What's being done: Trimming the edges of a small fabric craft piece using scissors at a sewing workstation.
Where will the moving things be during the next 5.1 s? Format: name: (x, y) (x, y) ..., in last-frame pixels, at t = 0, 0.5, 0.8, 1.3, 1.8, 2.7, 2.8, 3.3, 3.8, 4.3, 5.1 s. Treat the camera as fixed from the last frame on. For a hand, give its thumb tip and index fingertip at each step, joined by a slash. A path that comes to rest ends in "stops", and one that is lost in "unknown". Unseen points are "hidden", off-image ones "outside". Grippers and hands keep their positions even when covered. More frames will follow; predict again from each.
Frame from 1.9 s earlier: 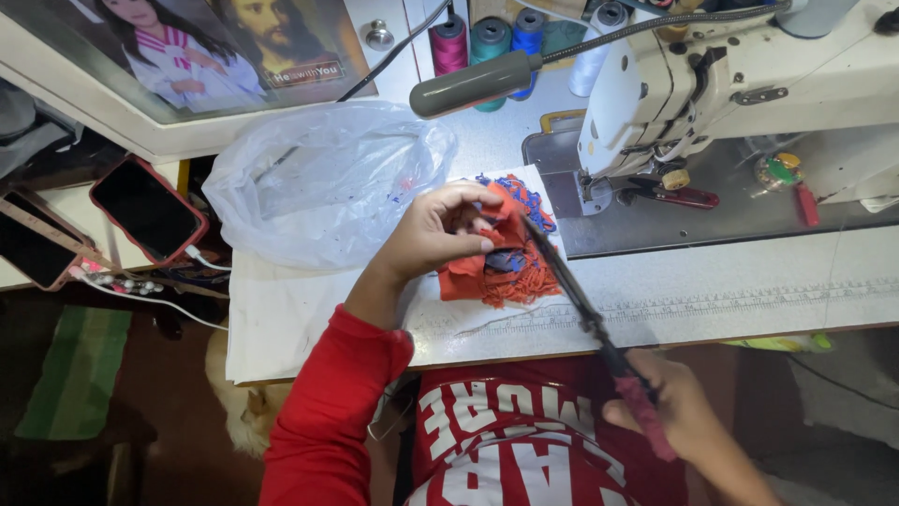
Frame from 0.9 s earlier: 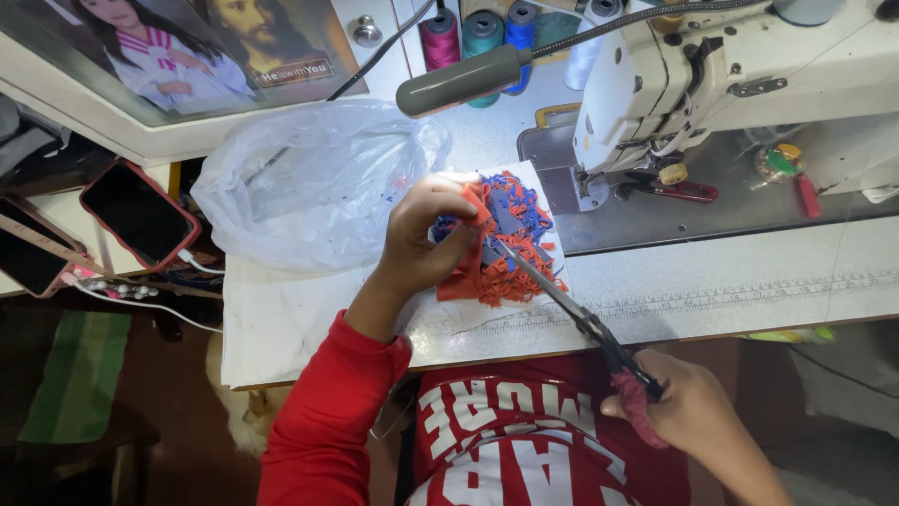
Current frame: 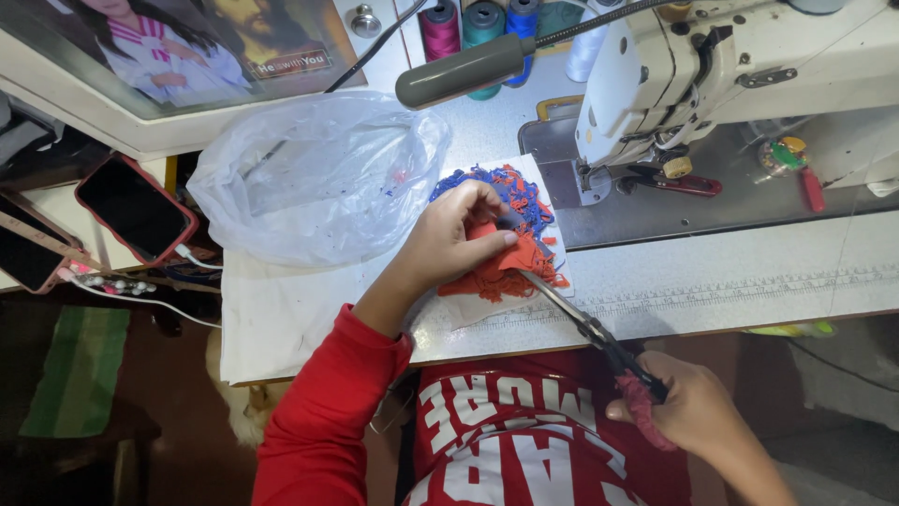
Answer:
large scissors with pink-wrapped handle: (596, 333) (596, 331) (594, 342) (583, 340) (564, 334) (561, 337) (560, 337) (550, 328) (545, 318) (584, 344) (587, 332)
orange fabric piece: (506, 250) (499, 234) (501, 242) (504, 252) (503, 248) (502, 260) (501, 260) (506, 267) (505, 257) (483, 239) (486, 234)
left hand: (512, 238)/(498, 215) (486, 214)/(496, 208) (488, 217)/(497, 228) (497, 222)/(500, 201) (499, 252)/(505, 206) (498, 267)/(515, 239) (497, 269)/(516, 238) (502, 281)/(520, 245) (500, 262)/(517, 223) (491, 225)/(479, 163) (489, 228)/(464, 224)
right hand: (609, 413)/(641, 397) (608, 414)/(631, 398) (611, 425)/(641, 409) (600, 422)/(616, 399) (575, 409)/(601, 396) (569, 411)/(607, 402) (568, 410)/(602, 408) (564, 409)/(591, 394) (547, 388)/(588, 386) (582, 411)/(623, 419) (604, 409)/(618, 394)

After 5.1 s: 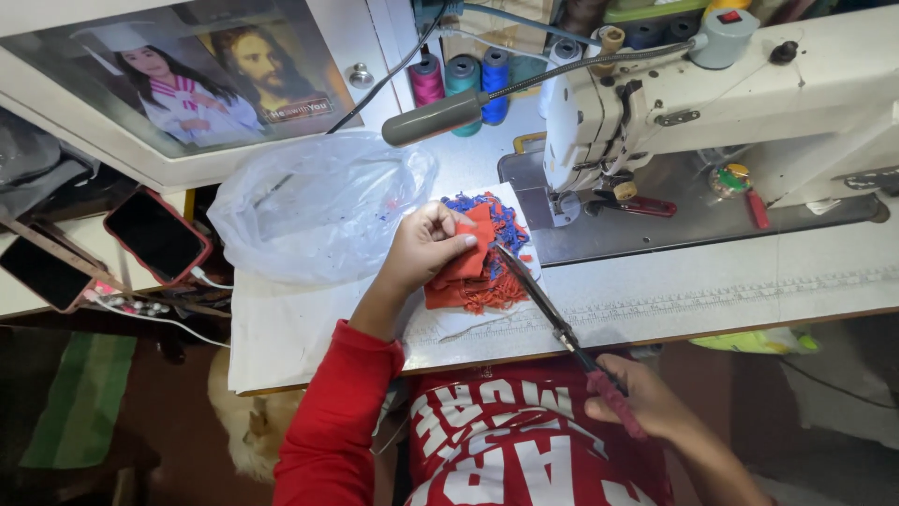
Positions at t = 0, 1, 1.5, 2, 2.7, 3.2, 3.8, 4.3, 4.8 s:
large scissors with pink-wrapped handle: (566, 336) (565, 333) (558, 332) (549, 331) (541, 333) (530, 330) (564, 314) (559, 328) (562, 330)
orange fabric piece: (469, 245) (471, 260) (474, 261) (481, 267) (479, 272) (478, 281) (470, 258) (462, 259) (458, 256)
left hand: (472, 240)/(449, 236) (474, 252)/(472, 214) (478, 262)/(486, 235) (486, 275)/(494, 250) (480, 280)/(495, 253) (484, 299)/(497, 273) (474, 226)/(477, 185) (458, 274)/(434, 261) (444, 247)/(438, 248)
right hand: (583, 407)/(596, 393) (587, 396)/(619, 384) (579, 401)/(605, 390) (568, 397)/(593, 384) (554, 399)/(594, 390) (546, 400)/(572, 389) (567, 381)/(598, 375) (573, 396)/(600, 387) (582, 400)/(610, 388)

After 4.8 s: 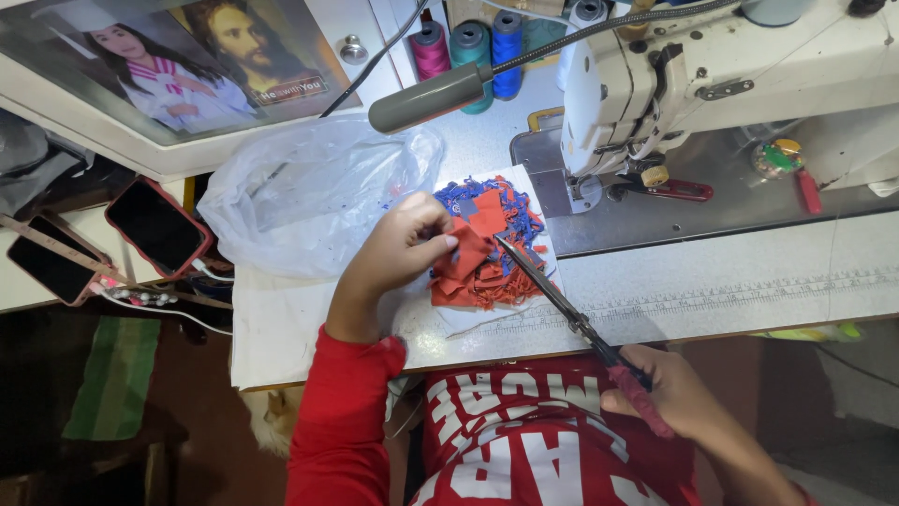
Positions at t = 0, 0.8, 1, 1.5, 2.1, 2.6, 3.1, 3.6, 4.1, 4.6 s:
large scissors with pink-wrapped handle: (580, 326) (595, 334) (600, 341) (585, 335) (583, 328) (576, 334) (566, 331) (558, 332) (551, 333) (560, 327)
orange fabric piece: (465, 250) (481, 260) (481, 263) (480, 265) (485, 260) (488, 267) (488, 273) (488, 276) (485, 279) (481, 262)
left hand: (450, 240)/(443, 242) (485, 241)/(487, 242) (482, 244)/(486, 245) (481, 232)/(483, 218) (492, 269)/(500, 230) (489, 270)/(499, 248) (495, 275)/(506, 252) (493, 280)/(507, 254) (492, 298)/(506, 267) (485, 261)/(493, 225)
right hand: (600, 401)/(631, 390) (623, 417)/(650, 391) (631, 423)/(659, 396) (609, 407)/(636, 391) (605, 400)/(638, 388) (598, 407)/(614, 389) (591, 408)/(615, 390) (572, 404)/(609, 394) (571, 409)/(601, 395) (576, 399)/(600, 385)

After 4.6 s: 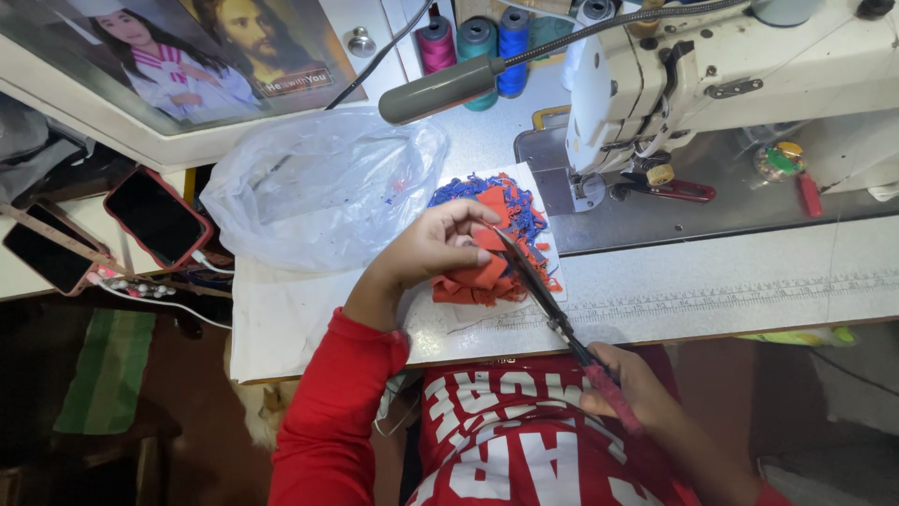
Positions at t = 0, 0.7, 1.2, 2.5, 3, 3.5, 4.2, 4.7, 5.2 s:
large scissors with pink-wrapped handle: (562, 326) (572, 338) (552, 327) (599, 323) (590, 331) (584, 342) (573, 338) (568, 331) (567, 333)
orange fabric piece: (485, 260) (480, 263) (489, 277) (484, 254) (445, 218) (486, 250) (496, 271) stops
left hand: (488, 258)/(497, 223) (481, 258)/(490, 236) (492, 286)/(499, 256) (489, 283)/(446, 271) (415, 217)/(416, 206) (475, 240)/(496, 223) (485, 278)/(515, 257) (486, 275)/(513, 253) (497, 275)/(515, 250)
right hand: (577, 398)/(601, 385) (606, 405)/(610, 393) (576, 401)/(597, 386) (611, 399)/(644, 392) (607, 408)/(643, 401) (605, 420)/(625, 399) (592, 412)/(605, 394) (584, 402)/(621, 391) (583, 405)/(618, 393)

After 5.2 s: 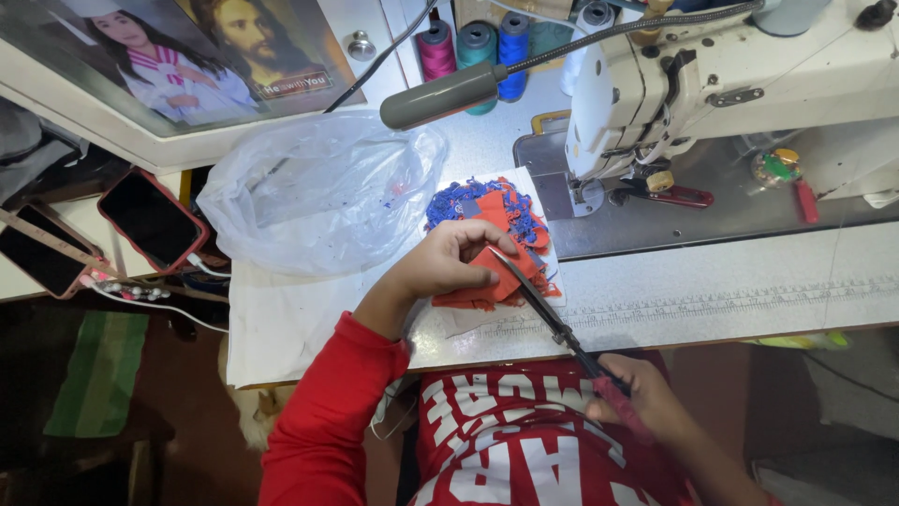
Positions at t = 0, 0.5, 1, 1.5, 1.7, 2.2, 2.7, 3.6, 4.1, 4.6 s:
large scissors with pink-wrapped handle: (565, 336) (552, 329) (547, 333) (586, 328) (577, 334) (583, 333) (574, 334) (571, 336) (561, 337) (557, 341)
orange fabric piece: (494, 274) (498, 273) (497, 271) (470, 266) (473, 259) (478, 259) (480, 259) (485, 265) (490, 269) (484, 273)
left hand: (495, 278)/(513, 253) (502, 289)/(522, 261) (492, 282)/(517, 253) (461, 271)/(483, 210) (461, 250)/(479, 196) (465, 243)/(479, 199) (479, 241)/(480, 214) (501, 274)/(508, 254) (500, 281)/(509, 258) (500, 296)/(510, 266)
right hand: (580, 408)/(615, 396) (570, 405)/(590, 393) (559, 404)/(591, 398) (592, 399)/(616, 395) (591, 409)/(624, 401) (607, 408)/(635, 392) (595, 407)/(628, 394) (593, 410)/(617, 395) (581, 416)/(598, 395) (569, 412)/(608, 403)

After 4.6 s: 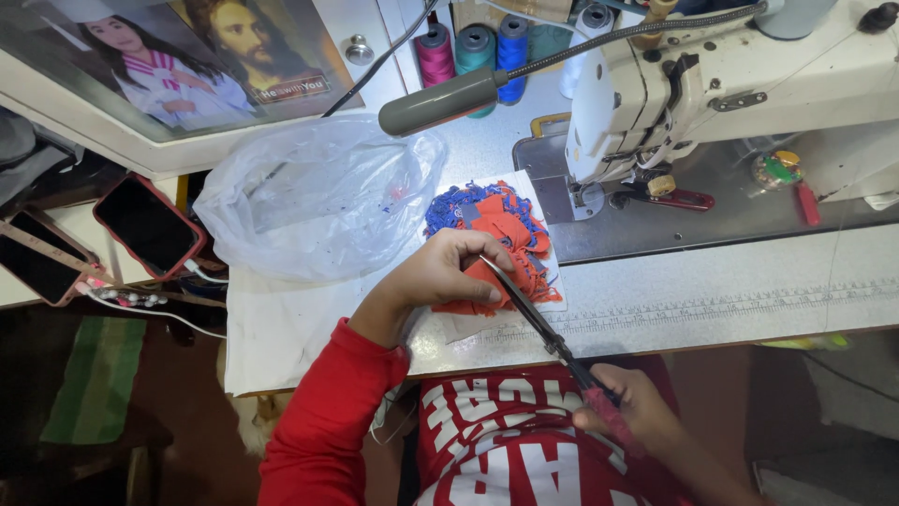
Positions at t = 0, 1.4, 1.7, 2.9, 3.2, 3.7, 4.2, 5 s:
large scissors with pink-wrapped handle: (558, 346) (594, 330) (594, 329) (571, 345) (569, 339) (560, 327) (558, 328) (550, 322)
orange fabric piece: (485, 278) (460, 293) (461, 300) (486, 230) (492, 238) (497, 243) (496, 245) (505, 257)
left hand: (500, 301)/(510, 271) (452, 312)/(455, 271) (461, 313)/(455, 292) (472, 236)/(480, 208) (486, 249)/(489, 216) (496, 256)/(496, 221) (497, 258)/(495, 218) (503, 276)/(503, 203)
right hand: (570, 418)/(610, 408) (605, 408)/(634, 396) (608, 408)/(640, 396) (592, 422)/(614, 406) (584, 414)/(610, 400) (574, 406)/(599, 392) (568, 400)/(603, 394) (564, 403)/(585, 389)

